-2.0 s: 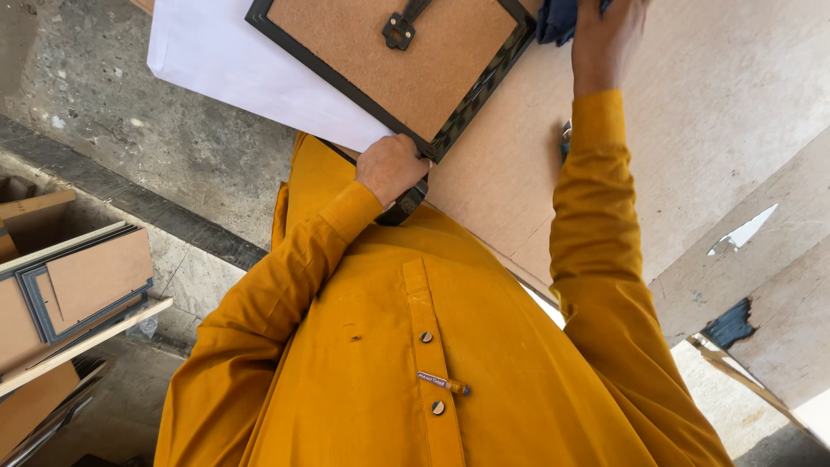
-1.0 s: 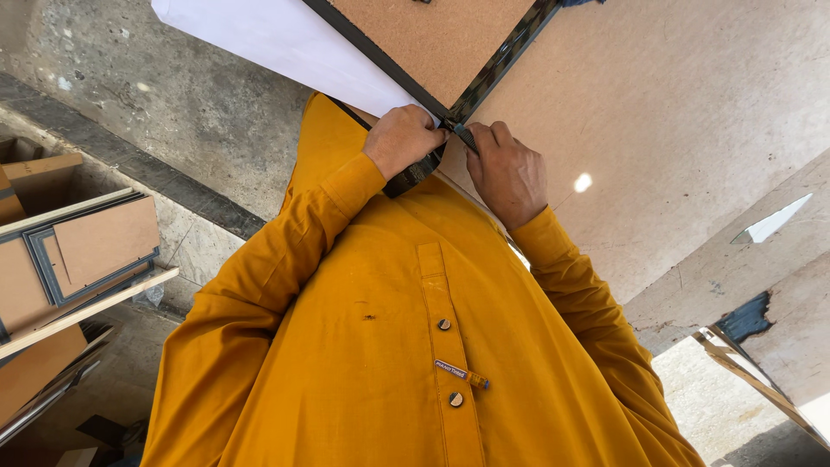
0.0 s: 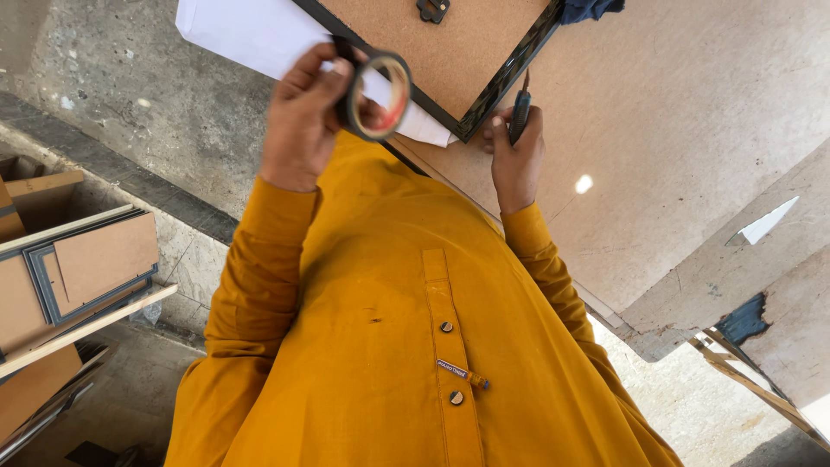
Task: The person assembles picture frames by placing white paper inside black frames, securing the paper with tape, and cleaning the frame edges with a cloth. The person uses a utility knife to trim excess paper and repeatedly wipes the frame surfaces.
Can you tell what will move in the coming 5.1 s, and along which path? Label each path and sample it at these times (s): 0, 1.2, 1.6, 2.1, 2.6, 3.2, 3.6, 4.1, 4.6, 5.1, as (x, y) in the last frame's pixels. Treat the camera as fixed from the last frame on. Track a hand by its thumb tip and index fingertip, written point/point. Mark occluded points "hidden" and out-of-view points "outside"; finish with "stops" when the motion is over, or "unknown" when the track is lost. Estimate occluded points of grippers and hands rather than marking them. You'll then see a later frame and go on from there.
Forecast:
black picture frame with brown backing and stand: (434, 29) (428, 7) stops
roll of black tape: (376, 96) (286, 34) (246, 67) (258, 68) (254, 97) (256, 75) (272, 58) (271, 54) (284, 65) (288, 60)
dark utility knife: (520, 112) (353, 15) outside outside outside outside outside (604, 81) (523, 52) (523, 52)
dark blue cloth: (591, 9) (591, 9) (591, 9) (591, 9) (591, 9) (591, 9) (591, 9) (591, 9) outside outside
left hand: (339, 68)/(351, 56) (290, 31)/(309, 29) (257, 66)/(253, 34) (273, 47)/(271, 68) (271, 36)/(267, 73) (274, 41)/(271, 78) (289, 53)/(280, 77) (285, 47)/(277, 77) (300, 53)/(296, 82) (309, 54)/(299, 88)
right hand: (496, 113)/(505, 112) (342, 49)/(350, 16) outside outside outside outside outside (595, 61)/(651, 66) outside outside

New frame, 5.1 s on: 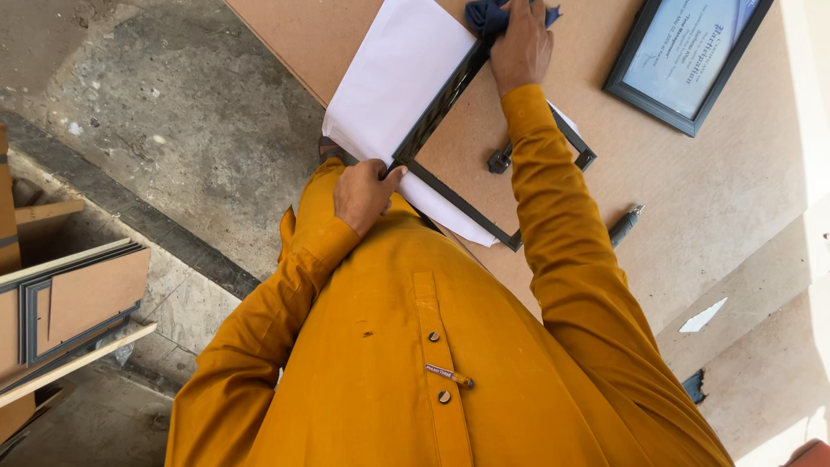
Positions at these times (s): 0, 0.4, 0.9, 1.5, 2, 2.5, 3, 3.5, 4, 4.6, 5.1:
black picture frame with brown backing and stand: (490, 140) (490, 140) (490, 140) (490, 140) (490, 140) (490, 140) (490, 140) (504, 147) (526, 153) (451, 129) (463, 130)
roll of black tape: (384, 174) (383, 177) (377, 169) (368, 172) (366, 174) (368, 172) (371, 176) (389, 108) (400, 103) (359, 203) (331, 181)
dark utility knife: (624, 226) (624, 226) (624, 226) (625, 199) (389, 187) (402, 182) (443, 165) (566, 205) (615, 211) (529, 62) (623, 189)
dark blue cloth: (499, 16) (414, 133) (627, 178) (591, 217) (424, 189) (429, 188) (450, 197) (532, 237) (550, 236) (510, 99) (610, 228)
left hand: (405, 173)/(387, 195) (400, 168)/(389, 182) (396, 159)/(387, 178) (386, 155)/(382, 173) (381, 159)/(381, 176) (380, 152)/(382, 168) (381, 161)/(384, 177) (428, 120)/(420, 101) (424, 121)/(409, 87) (377, 206)/(365, 184) (352, 178)/(340, 171)
right hand: (508, 35)/(509, 10) (410, 160)/(407, 140) (622, 182)/(638, 179) (608, 201)/(625, 194) (423, 184)/(425, 161) (432, 192)/(434, 167) (448, 178)/(459, 163) (538, 222)/(553, 213) (564, 221)/(570, 211) (505, 87)/(523, 66) (595, 197)/(633, 188)

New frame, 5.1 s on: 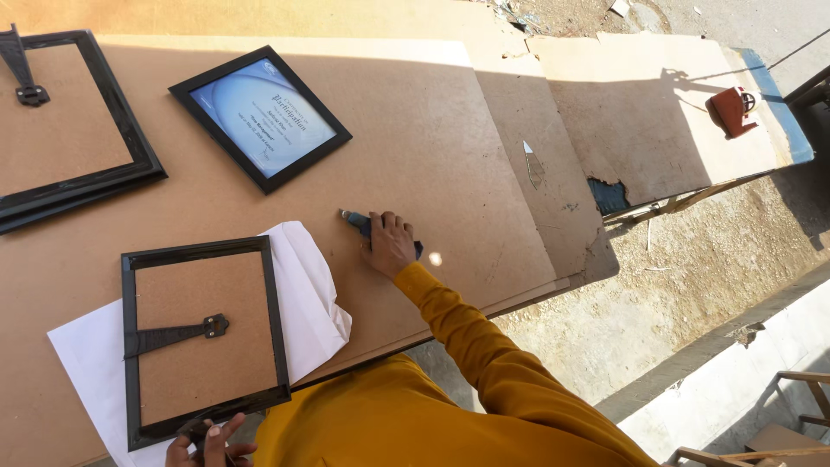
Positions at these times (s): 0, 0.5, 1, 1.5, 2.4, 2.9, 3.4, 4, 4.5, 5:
roll of black tape: (205, 441) (264, 404) (261, 394) (258, 456) (274, 422) (273, 422) (269, 417) (270, 413) stops
dark blue cloth: (393, 241) (392, 242) (392, 242) (392, 242) (392, 242) (392, 242) (392, 242) (370, 239) (250, 383) (281, 282)
left hand: (215, 422)/(209, 424) (276, 399)/(268, 383) (269, 393)/(244, 381) (272, 436)/(261, 445) (277, 407)/(275, 418) (280, 402)/(277, 413) (278, 391)/(275, 414) (280, 389)/(277, 412) (285, 386)/(283, 407) (287, 386)/(283, 408)
right hand: (363, 238)/(373, 208) (264, 384)/(255, 381) (261, 359)/(269, 351) (295, 237)/(304, 234) (286, 214)/(300, 194) unknown

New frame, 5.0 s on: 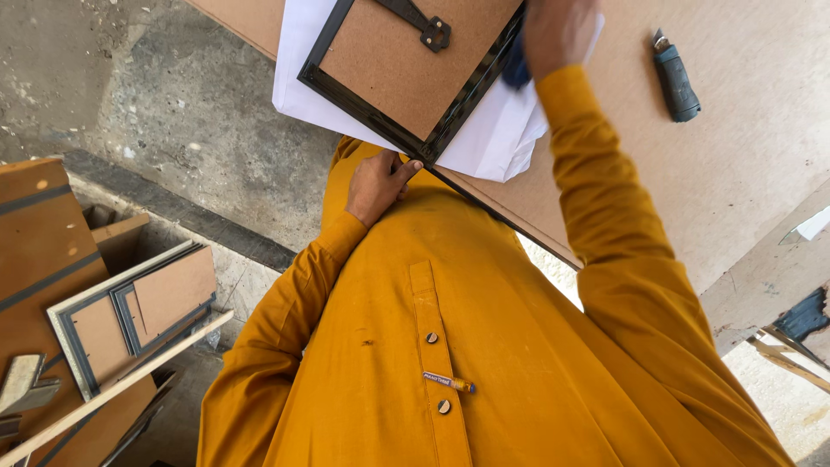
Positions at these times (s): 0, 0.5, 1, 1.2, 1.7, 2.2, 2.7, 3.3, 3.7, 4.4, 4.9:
black picture frame with brown backing and stand: (415, 45) (415, 45) (415, 45) (415, 45) (415, 45) (408, 41) (438, 31) (440, 48) stops
roll of black tape: (396, 169) (399, 163) (397, 182) (392, 182) (392, 182) (389, 196) (340, 181) (342, 176) (329, 170) (335, 159) (338, 147)
dark utility knife: (674, 79) (674, 79) (650, 48) (447, 165) (441, 171) (424, 70) (390, 10) (384, 16) (326, 112) outside outside
dark blue cloth: (517, 62) (604, 125) (598, 156) stops
left hand: (421, 162)/(400, 176) (419, 152)/(401, 173) (387, 122)/(397, 161) (386, 119)/(395, 159) (384, 118)/(394, 159) (406, 168)/(393, 181) (341, 171)/(343, 172) (350, 162)/(349, 158) (346, 161)/(336, 150) (346, 162)/(335, 150) (351, 151)/(339, 139)
right hand: outside (590, 108)/(613, 91) (643, 79)/(667, 43) (469, 178)/(466, 156) (468, 190)/(467, 162) (434, 87)/(441, 59) (397, 27)/outside (388, 28)/outside (343, 126)/(355, 125) outside outside

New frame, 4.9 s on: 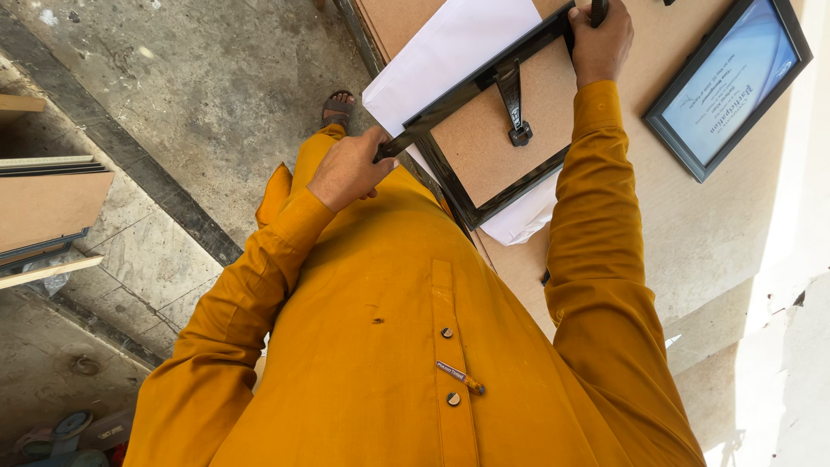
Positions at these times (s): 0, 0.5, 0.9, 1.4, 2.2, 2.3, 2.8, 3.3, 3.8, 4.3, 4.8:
roll of black tape: (381, 153) (382, 156) (378, 152) (380, 146) (376, 142) (376, 140) (380, 149) (382, 149) (384, 145) (383, 146) (369, 172)
dark utility knife: (598, 12) (594, 14) (597, 16) (638, 95) (615, 234) stops
dark blue cloth: (546, 276) (546, 276) (546, 276) (546, 276) (582, 257) (585, 218) (504, 57) (517, 44) (425, 100) (468, 60) (461, 186)
left hand: (395, 163)/(384, 145) (397, 167)/(387, 145) (390, 161)/(379, 145) (409, 139)/(383, 161) (401, 138)/(384, 150) (403, 139)/(384, 150) (403, 142)/(385, 152) (405, 147)/(387, 156) (405, 145)/(390, 152) (407, 144)/(387, 153) (399, 147)/(383, 156)
right hand: (576, 9)/(590, 14) (573, 4)/(597, 7) (573, 8)/(610, 1) (617, 101)/(637, 107) (590, 254)/(596, 244) (605, 223)/(615, 210) (512, 65)/(515, 56) (515, 11)/(528, 25) (419, 129)/(424, 99) (422, 113)/(469, 63) (509, 207)/(501, 185)

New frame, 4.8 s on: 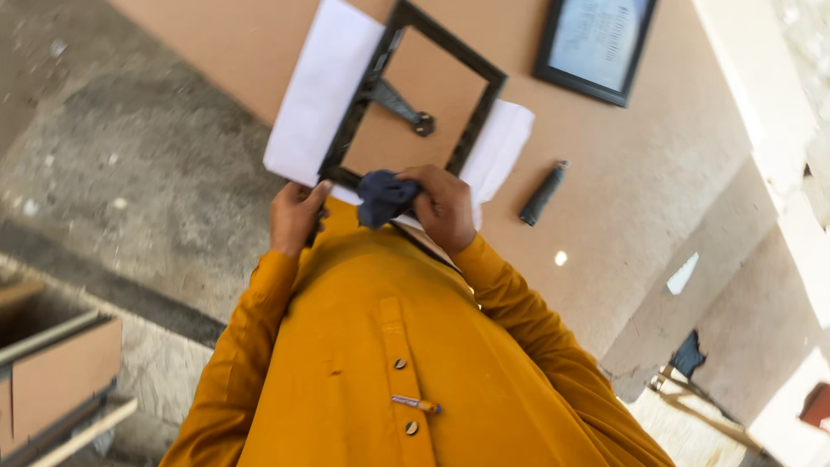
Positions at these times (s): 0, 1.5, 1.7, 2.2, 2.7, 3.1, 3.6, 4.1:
black picture frame with brown backing and stand: (412, 110) (412, 110) (412, 110) (412, 110) (412, 110) (411, 114) (435, 130) (463, 147)
roll of black tape: (311, 218) (325, 242) (318, 216) (320, 201) (315, 200) (301, 247) (309, 187) (344, 125)
dark utility knife: (542, 193) (482, 192) (403, 209) (349, 203) (362, 179) (351, 149) (572, 209) (602, 246)
dark blue cloth: (385, 197) (478, 197) (478, 197) (478, 197) (478, 197) (478, 197) (528, 233) (591, 266)
left hand: (327, 186)/(320, 199) (337, 204)/(331, 219) (333, 197)/(327, 207) (330, 184)/(322, 202) (328, 186)/(323, 201) (308, 222)/(308, 222) (321, 191)/(306, 172) (380, 135)/(362, 110)
right hand: (428, 198)/(410, 182) (496, 202)/(481, 198) (414, 219)/(412, 198) (371, 208)/(360, 183) (372, 187)/(376, 166) (354, 157)/(363, 143) (557, 214)/(572, 209) (524, 218)/(521, 203)

